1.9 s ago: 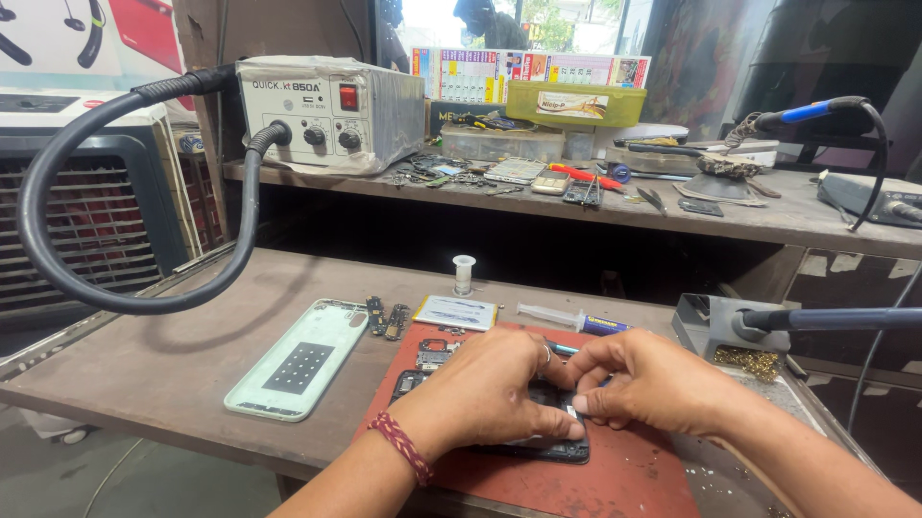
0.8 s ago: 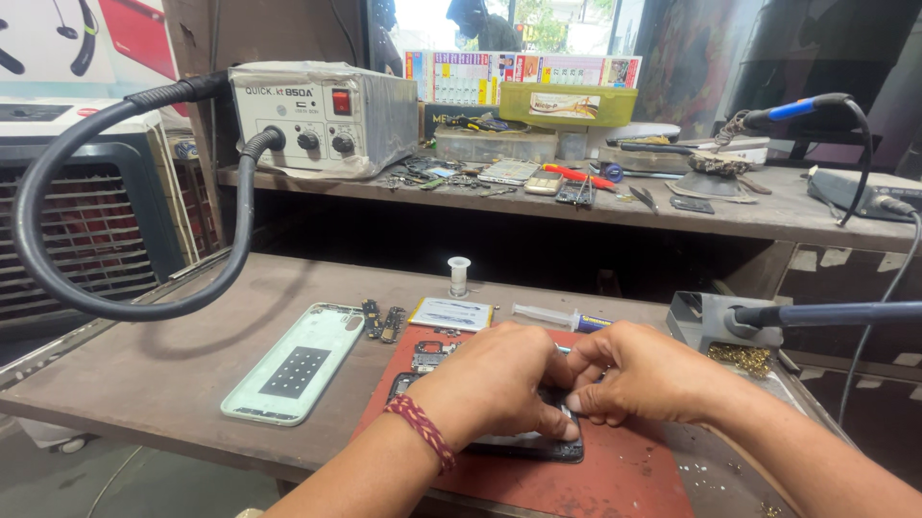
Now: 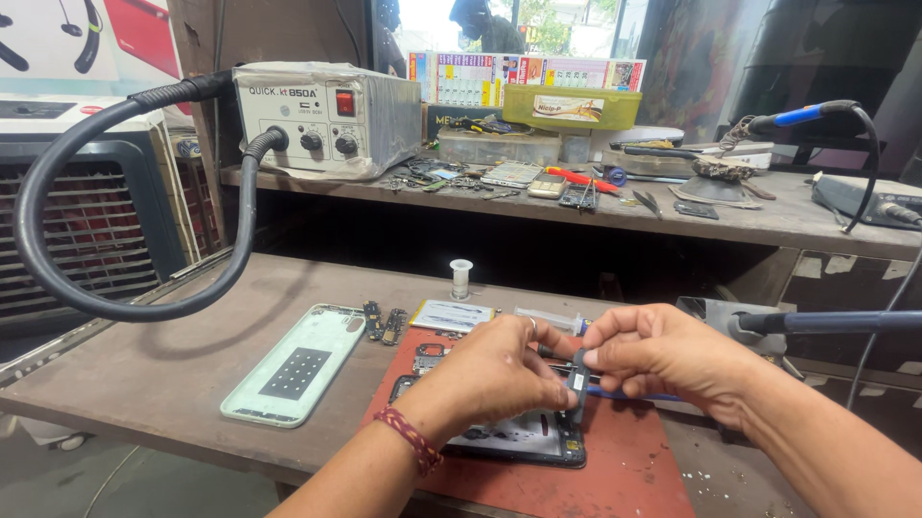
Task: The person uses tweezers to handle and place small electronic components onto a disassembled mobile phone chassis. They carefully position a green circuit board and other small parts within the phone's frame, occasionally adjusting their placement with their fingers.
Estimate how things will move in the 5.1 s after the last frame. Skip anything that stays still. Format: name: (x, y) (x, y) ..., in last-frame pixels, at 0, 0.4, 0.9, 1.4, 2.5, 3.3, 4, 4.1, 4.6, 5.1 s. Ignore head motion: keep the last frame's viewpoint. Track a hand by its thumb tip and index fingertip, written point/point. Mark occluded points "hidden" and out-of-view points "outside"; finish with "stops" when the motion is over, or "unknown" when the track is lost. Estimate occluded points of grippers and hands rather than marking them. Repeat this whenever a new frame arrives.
small black phone speaker module with white label: (578, 383) (569, 375) (566, 415) (568, 419) stops
left hand: (568, 405)/(571, 360) (556, 347)/(559, 333) (567, 382)/(576, 373) (575, 400)/(579, 379) (566, 434)/(576, 394) (568, 456)/(576, 397) (558, 435)/(571, 382) (557, 426)/(571, 383) (560, 430)/(566, 390) (522, 386)/(540, 366)
right hand: (587, 353)/(589, 352) (585, 390)/(595, 383) (579, 391)/(590, 406) (584, 396)/(595, 409) (579, 413)/(588, 415) (573, 443)/(588, 419) (575, 407)/(568, 392) (574, 396)/(566, 392) (569, 410)/(567, 398) (568, 397)/(567, 399)

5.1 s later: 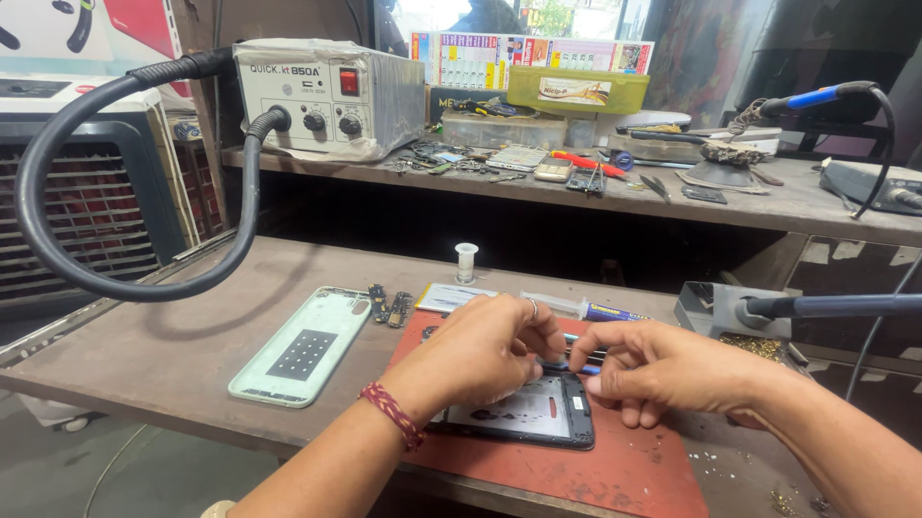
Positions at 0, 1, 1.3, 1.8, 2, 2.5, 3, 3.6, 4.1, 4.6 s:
left hand: (532, 370)/(550, 350) (564, 420)/(563, 375) (568, 425)/(568, 381) (568, 405)/(565, 372) (568, 411)/(566, 386) (570, 410)/(561, 408) (571, 418)/(560, 403) (573, 423)/(572, 394) (570, 427)/(560, 361) (567, 411)/(543, 367)
right hand: (578, 381)/(576, 383) (573, 403)/(560, 372) (574, 405)/(563, 377) (590, 379)/(579, 372) (587, 379)/(577, 378) (587, 381)/(568, 373) (584, 390)/(579, 385) (579, 403)/(578, 378) (576, 405)/(564, 374) (575, 410)/(575, 386)

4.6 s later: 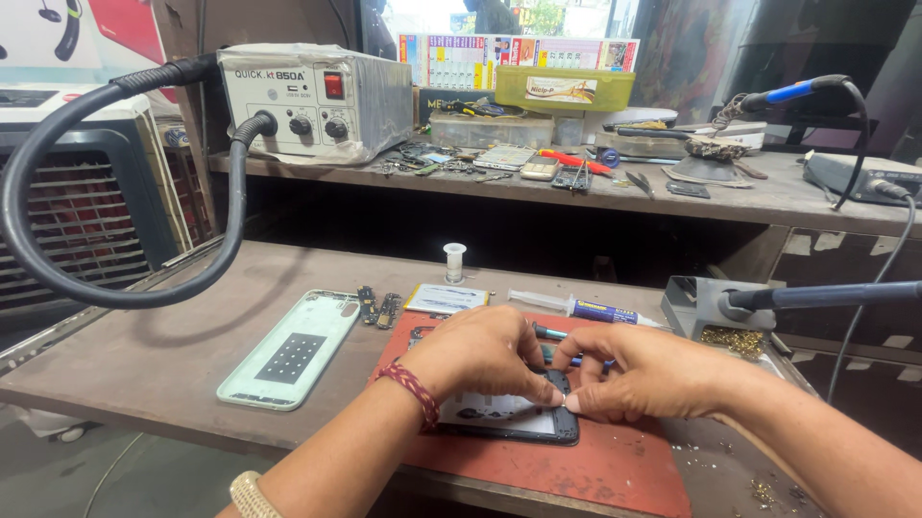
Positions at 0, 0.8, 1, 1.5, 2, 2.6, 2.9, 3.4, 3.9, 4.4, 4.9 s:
left hand: (550, 408)/(528, 365) (532, 380)/(530, 372) (524, 376)/(527, 373) (522, 376)/(528, 372) (528, 374)/(525, 370) (538, 385)/(521, 374) (543, 387)/(532, 370) (540, 380)/(530, 366) (544, 382)/(533, 368) (544, 384)/(534, 370) (550, 379)/(556, 364)
right hand: (557, 406)/(559, 383) (566, 411)/(547, 376) (560, 414)/(546, 382) (556, 410)/(552, 381) (561, 413)/(545, 381) (554, 405)/(547, 386) (557, 408)/(550, 380) (558, 402)/(553, 374) (561, 379)/(555, 373) (555, 389)/(556, 378) (556, 392)/(558, 373)

